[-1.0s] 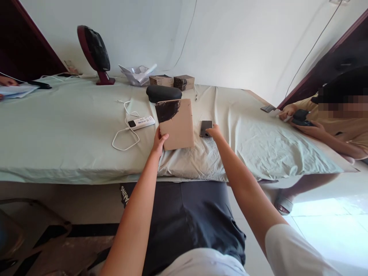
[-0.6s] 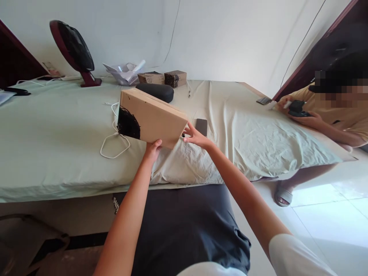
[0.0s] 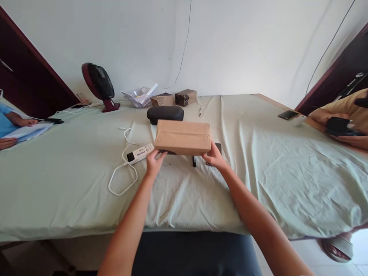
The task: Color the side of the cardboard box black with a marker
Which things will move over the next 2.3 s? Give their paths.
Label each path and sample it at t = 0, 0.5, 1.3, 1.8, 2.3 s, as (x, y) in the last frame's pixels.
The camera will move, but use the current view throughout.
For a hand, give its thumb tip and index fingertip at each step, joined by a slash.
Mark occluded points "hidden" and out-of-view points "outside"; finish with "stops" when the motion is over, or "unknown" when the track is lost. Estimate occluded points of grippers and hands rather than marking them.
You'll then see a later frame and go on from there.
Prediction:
cardboard box with black-colored patch: (183, 138) (187, 143) (187, 148) (183, 143) (184, 144)
left hand: (165, 151)/(162, 153) (167, 154)/(165, 157) (165, 159)/(162, 147) (165, 159)/(164, 152) (170, 165)/(168, 156)
right hand: (200, 153)/(207, 130) (201, 156)/(208, 138) (200, 158)/(204, 142) stops

